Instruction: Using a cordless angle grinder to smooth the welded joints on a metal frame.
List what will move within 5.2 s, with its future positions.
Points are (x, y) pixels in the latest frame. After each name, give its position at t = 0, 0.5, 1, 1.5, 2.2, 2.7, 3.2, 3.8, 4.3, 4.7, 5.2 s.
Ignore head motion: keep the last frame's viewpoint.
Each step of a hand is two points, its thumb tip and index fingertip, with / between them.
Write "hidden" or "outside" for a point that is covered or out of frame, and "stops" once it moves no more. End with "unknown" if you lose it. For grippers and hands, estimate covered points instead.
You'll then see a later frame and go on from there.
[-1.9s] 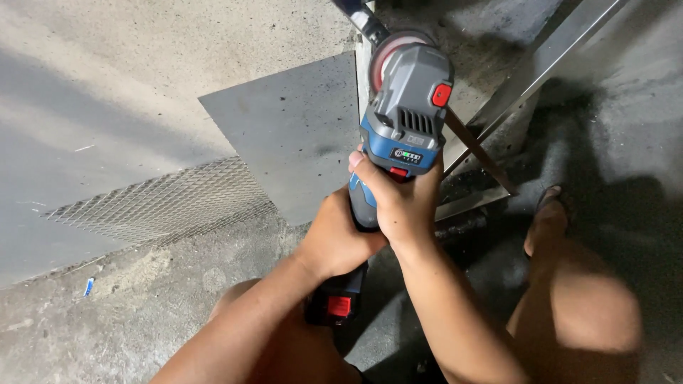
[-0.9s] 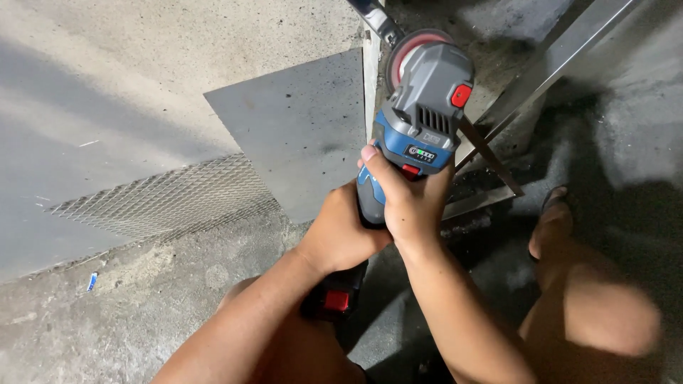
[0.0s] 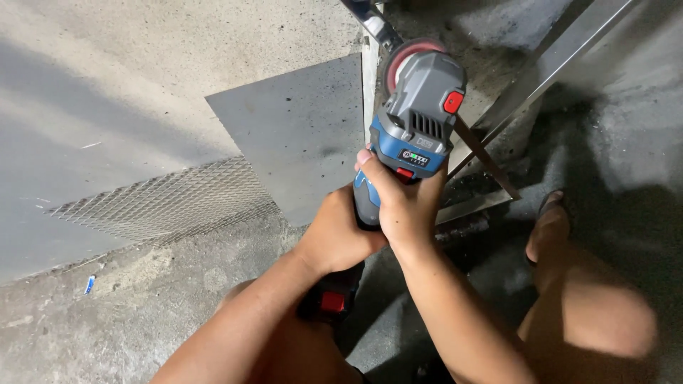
blue and gray cordless angle grinder: (402, 162) (388, 153) (401, 157) (401, 155) (406, 158) (407, 162) (398, 156) (403, 159) (393, 149) (405, 153) (397, 151)
left hand: (385, 235)/(380, 213) (386, 226)/(375, 203) (386, 232)/(381, 209) (386, 230)/(382, 206) (390, 232)/(384, 211) (397, 236)/(389, 214) (401, 227)/(389, 208) (402, 230)/(391, 212) (398, 221)/(389, 204) (397, 226)/(387, 208) (387, 225)/(379, 204)
right hand: (356, 149)/(389, 133) (341, 146)/(377, 119) (349, 148)/(387, 123) (357, 144)/(381, 124) (362, 144)/(382, 129) (356, 155)/(379, 140) (351, 148)/(373, 132) (355, 149)/(372, 144) (343, 141)/(366, 121) (354, 146)/(372, 133) (349, 141)/(371, 123)

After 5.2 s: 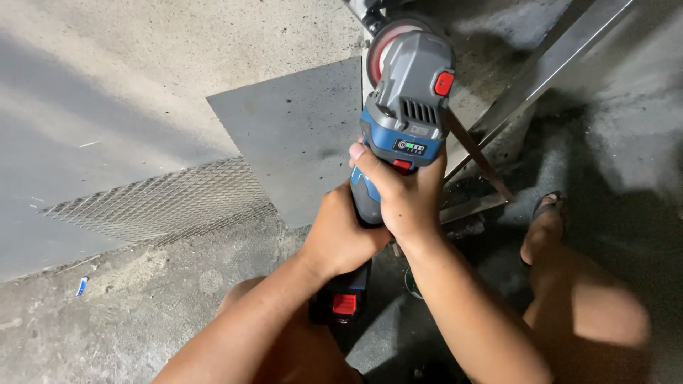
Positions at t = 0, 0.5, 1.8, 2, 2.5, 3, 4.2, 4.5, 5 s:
blue and gray cordless angle grinder: (398, 153) (389, 150) (394, 144) (401, 150) (422, 160) (406, 152) (420, 162) (411, 155) (403, 144)
left hand: (388, 226)/(380, 205) (387, 222)/(378, 201) (394, 217)/(385, 196) (391, 223)/(383, 202) (401, 232)/(392, 214) (398, 225)/(387, 206) (404, 235)/(393, 216) (401, 227)/(390, 210) (399, 215)/(384, 200)
right hand: (351, 142)/(373, 124) (342, 142)/(368, 123) (347, 134)/(379, 115) (355, 139)/(377, 127) (383, 145)/(405, 139) (365, 139)/(388, 128) (380, 150)/(392, 150) (368, 144)/(388, 134) (356, 136)/(374, 127)

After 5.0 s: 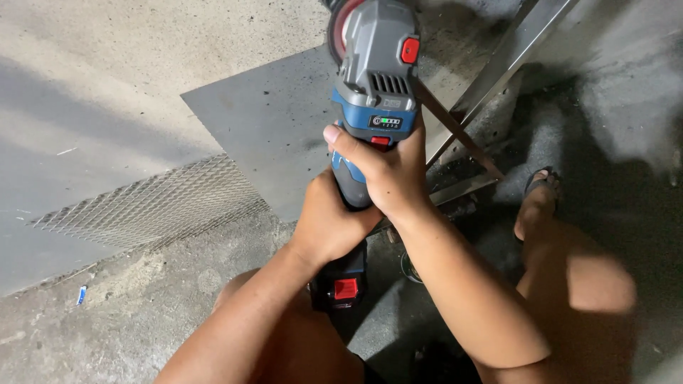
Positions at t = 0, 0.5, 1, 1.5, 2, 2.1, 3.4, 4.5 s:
blue and gray cordless angle grinder: (376, 131) (394, 141) (392, 142) (367, 135) (389, 150) (394, 154) (345, 134) (383, 163)
left hand: (379, 205)/(365, 191) (387, 215)/(375, 200) (392, 218)/(376, 204) (383, 206)/(366, 194) (385, 221)/(374, 205) (389, 225)/(377, 206) (376, 197)/(360, 192) (384, 230)/(372, 213)
right hand: (324, 126)/(343, 116) (350, 132)/(364, 127) (345, 137)/(363, 131) (320, 133)/(352, 102) (345, 144)/(362, 135) (351, 145)/(362, 143) (305, 140)/(345, 87) (340, 157)/(365, 137)

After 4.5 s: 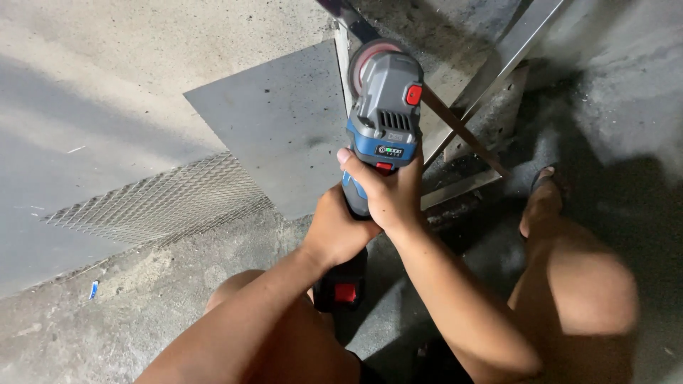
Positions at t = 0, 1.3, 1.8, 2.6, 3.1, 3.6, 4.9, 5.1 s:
blue and gray cordless angle grinder: (381, 157) (372, 144) (344, 128) (370, 145) (380, 146) (376, 146) (255, 241) (248, 229)
left hand: (383, 224)/(372, 208) (380, 209)/(365, 195) (367, 197)/(353, 186) (375, 213)/(361, 203) (375, 217)/(362, 203) (373, 213)/(361, 200) (305, 316)/(305, 282) (295, 304)/(298, 272)
right hand: (338, 151)/(363, 131) (328, 139)/(361, 102) (302, 135)/(336, 78) (325, 141)/(352, 121) (334, 135)/(355, 122) (334, 135)/(354, 118) (426, 269)/(424, 248) (427, 270)/(425, 249)

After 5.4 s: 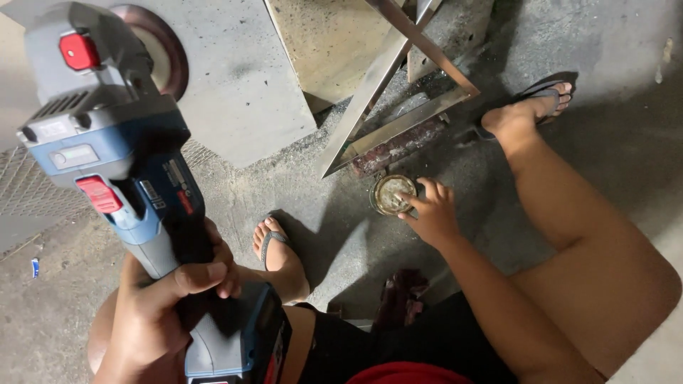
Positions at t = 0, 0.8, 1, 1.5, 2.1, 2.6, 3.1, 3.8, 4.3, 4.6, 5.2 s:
blue and gray cordless angle grinder: (128, 183) (115, 184) (140, 179) (153, 181) (154, 178) (151, 178) (153, 179) (162, 174) (164, 173) (164, 174) (170, 176)
left hand: (207, 276)/(215, 238) (205, 279)/(213, 238) (216, 272)/(223, 236) (218, 275)/(226, 247) (218, 273)/(225, 246) (219, 272)/(225, 245) (219, 271)/(226, 240) (225, 267)/(233, 241) (227, 264)/(235, 244) (227, 263)/(234, 241) (232, 266)/(239, 245)
right hand: (402, 215)/(400, 193) (391, 187)/(393, 154) (352, 143)/(369, 92) (258, 15)/outside (245, 19)/outside (265, 36)/outside (260, 40)/outside (251, 17)/outside (247, 15)/outside (278, 42)/outside (277, 47)/outside

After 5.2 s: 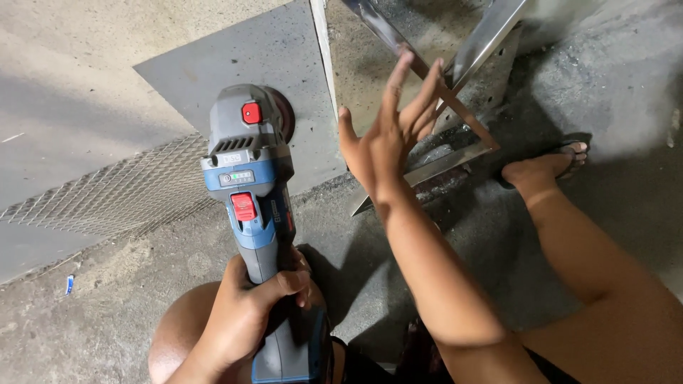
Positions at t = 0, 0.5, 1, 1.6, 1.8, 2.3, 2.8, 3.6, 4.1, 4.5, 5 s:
right hand: (338, 104)/(405, 57) (325, 77)/(368, 19) (349, 68)/(353, 8) (345, 88)/(348, 19) (355, 84)/(363, 24) (352, 76)/(353, 29) (345, 75)/(358, 10) (344, 81)/(358, 14) (326, 65)/(338, 1) (335, 86)/(369, 28) (335, 88)/(393, 40)

